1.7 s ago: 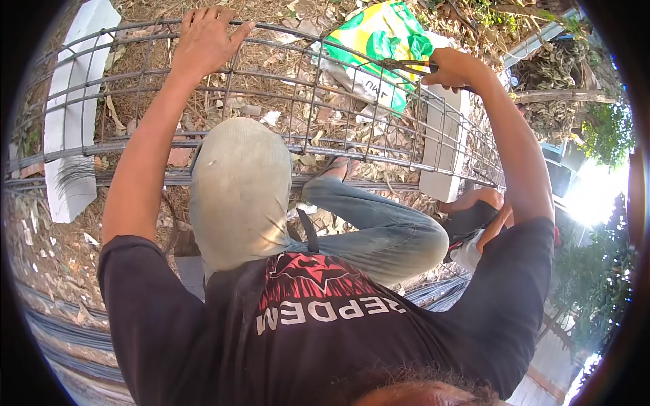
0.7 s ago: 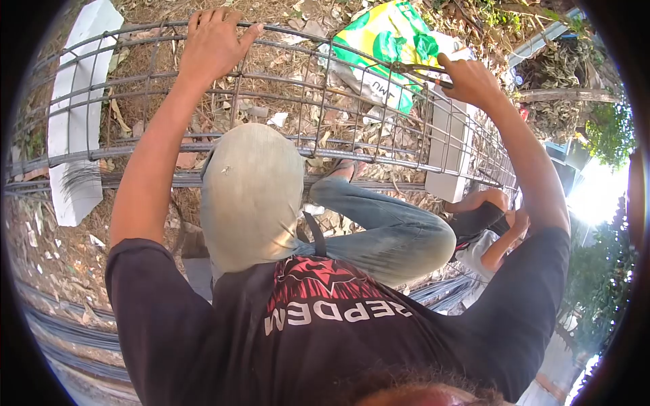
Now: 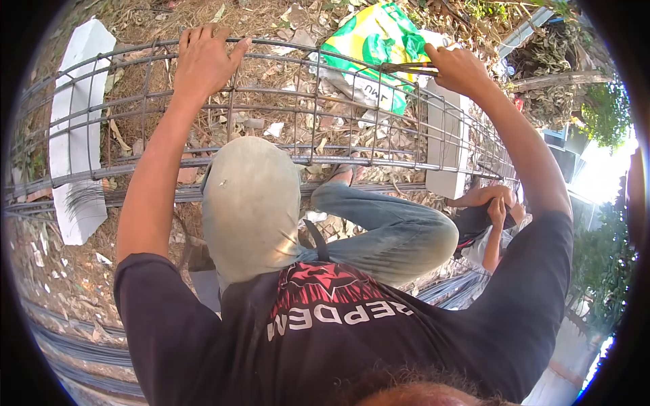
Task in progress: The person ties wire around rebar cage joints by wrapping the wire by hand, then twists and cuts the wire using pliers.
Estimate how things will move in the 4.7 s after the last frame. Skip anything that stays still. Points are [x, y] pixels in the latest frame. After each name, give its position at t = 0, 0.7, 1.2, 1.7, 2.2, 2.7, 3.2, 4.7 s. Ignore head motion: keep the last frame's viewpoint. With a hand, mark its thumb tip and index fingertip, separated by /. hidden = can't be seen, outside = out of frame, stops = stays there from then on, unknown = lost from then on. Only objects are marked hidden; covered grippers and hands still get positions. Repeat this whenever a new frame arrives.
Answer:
pliers with black and orange handles: [411, 68] [411, 78] [413, 81] [371, 105] [348, 129] stops
left hand: [246, 43]/[223, 28] [245, 41]/[223, 27] [247, 42]/[222, 28] [247, 43]/[221, 29] [221, 74]/[202, 54] [207, 252]/[207, 252] [244, 231]/[241, 236] [295, 271]/[290, 273]
right hand: [441, 73]/[436, 55] [426, 93]/[442, 98] [430, 84]/[441, 99] [373, 137]/[379, 123] [457, 228]/[469, 217] [346, 257]/[338, 253] [389, 188]/[384, 186] [404, 245]/[395, 242]

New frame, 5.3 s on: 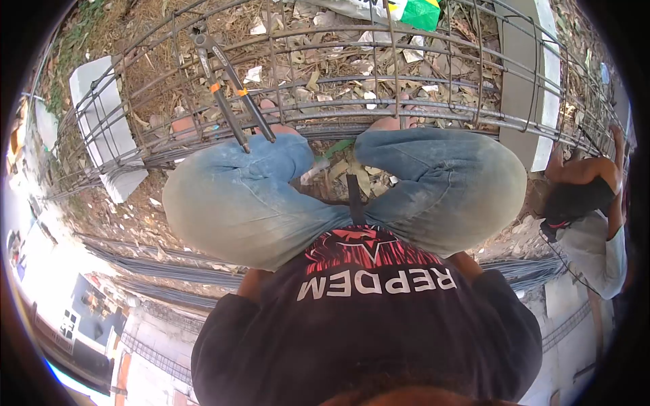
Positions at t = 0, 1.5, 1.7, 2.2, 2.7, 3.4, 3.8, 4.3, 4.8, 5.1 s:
pliers with black and orange handles: [225, 84] [225, 84] [225, 84] [206, 83] [211, 141] [457, 175] [412, 201] [399, 176] [400, 191] [422, 199]
left hand: [282, 172]/[281, 175] [217, 182]/[224, 176] [179, 190]/[186, 177] [141, 229]/[138, 213] [188, 90]/[194, 73] [295, 18]/[317, 38] [404, 77]/[367, 66] [401, 73]/[378, 61] [402, 74]/[376, 61] [399, 74]/[371, 59]
right hand: [430, 186]/[424, 182] [532, 222]/[535, 205] [535, 239]/[549, 223] [208, 124]/[204, 62] [238, 158]/[210, 104] [441, 158]/[436, 144] [390, 194]/[395, 170] [373, 182]/[405, 146] [373, 184]/[402, 144] [381, 182]/[414, 146]

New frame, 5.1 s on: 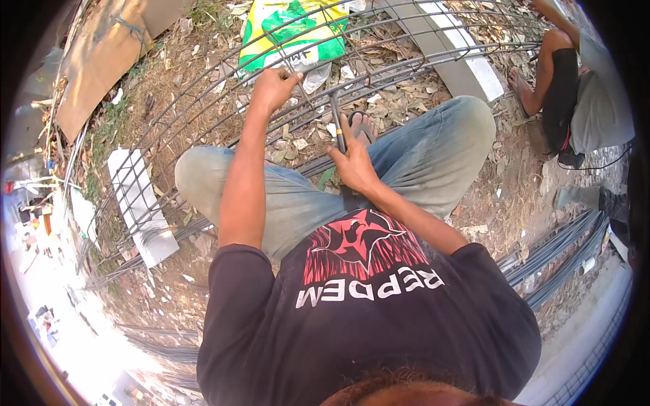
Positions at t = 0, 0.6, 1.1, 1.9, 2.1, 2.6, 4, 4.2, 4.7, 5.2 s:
pliers with black and orange handles: [338, 125] [367, 109] [428, 64] [387, 18] [397, 24] [376, 42] [376, 42] [376, 42] [376, 42] [393, 44]
left hand: [302, 76]/[289, 81] [296, 73]/[285, 78] [359, 83]/[326, 60] [354, 85]/[322, 37] [354, 82]/[319, 36] [349, 82]/[321, 37] [354, 83]/[330, 38] [350, 71]/[327, 38] [353, 83]/[328, 38] outside
right hand: [329, 151]/[344, 118] [367, 138]/[363, 105] [423, 86]/[423, 81] [418, 47]/[422, 23] [423, 48]/[427, 27] [400, 65]/[363, 21] [342, 30]/[344, 42] [345, 32]/[344, 41] [357, 42]/[360, 43] [424, 63]/[433, 48]

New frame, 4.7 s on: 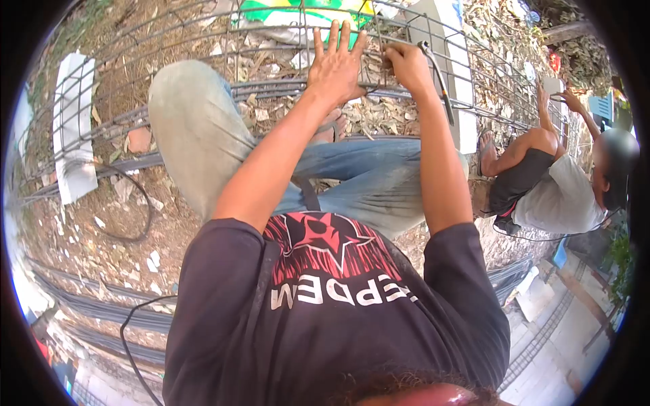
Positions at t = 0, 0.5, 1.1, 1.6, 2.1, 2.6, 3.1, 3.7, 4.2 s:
pliers with black and orange handles: [439, 79] [439, 85] [421, 74] [413, 127] [424, 142] [434, 153] [447, 171] [436, 145] [385, 93]
left hand: [359, 85]/[365, 32] outside outside [372, 8]/outside [383, 23]/outside [371, 99]/[398, 65] [398, 134]/[442, 119] [405, 124]/[415, 115] [355, 13]/outside
right hand: [387, 51]/[386, 52] [431, 101]/[446, 93] [426, 92]/[431, 89] [405, 148]/[391, 140] [404, 145]/[384, 136] [403, 137]/[384, 130] [411, 133]/[394, 130] [444, 157]/[433, 134] [409, 160]/[407, 139]

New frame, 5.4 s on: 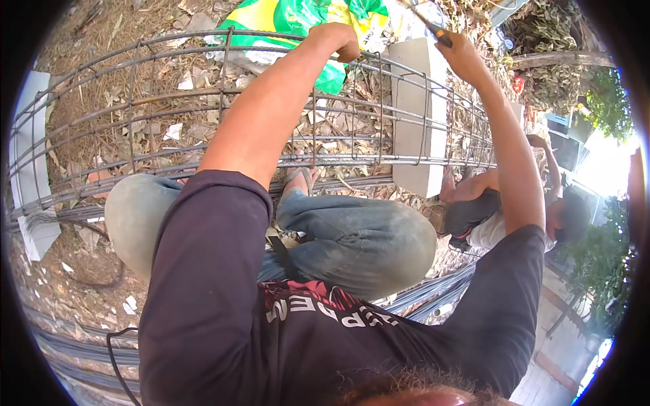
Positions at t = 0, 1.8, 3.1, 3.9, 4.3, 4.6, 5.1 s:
pliers with black and orange handles: [433, 28] hidden [398, 170] [423, 175] [443, 163] [435, 173] [435, 173]

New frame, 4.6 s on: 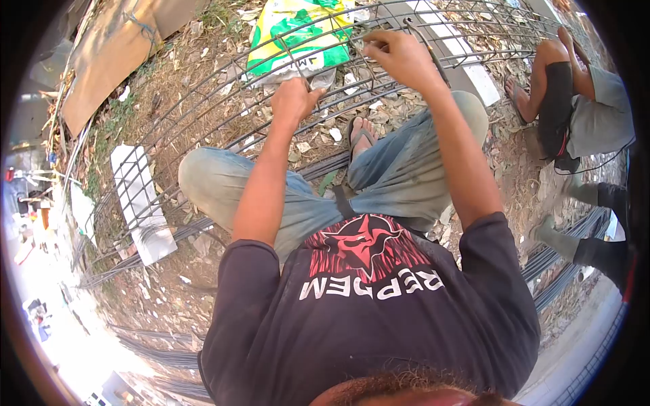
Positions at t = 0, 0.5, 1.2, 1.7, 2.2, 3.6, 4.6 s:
pliers with black and orange handles: [429, 51] [429, 51] [429, 51] [429, 51] [421, 45] [244, 31] [425, 55]
thin piece of tie wire: hidden [345, 97] [323, 156] [301, 86] [309, 90] [304, 85] [312, 97]
left hand: [323, 92]/[304, 96] [344, 104]/[329, 108] [283, 136]/[307, 139] [304, 84]/[296, 96] [321, 103]/[311, 103] [324, 104]/[317, 106] [321, 101]/[310, 106]
right hand: [368, 49]/[367, 39] [354, 81]/[356, 92] [363, 176]/[354, 166] [511, 43]/[510, 27] [427, 56]/[441, 51] [282, 18]/[252, 21] [443, 55]/[444, 46]

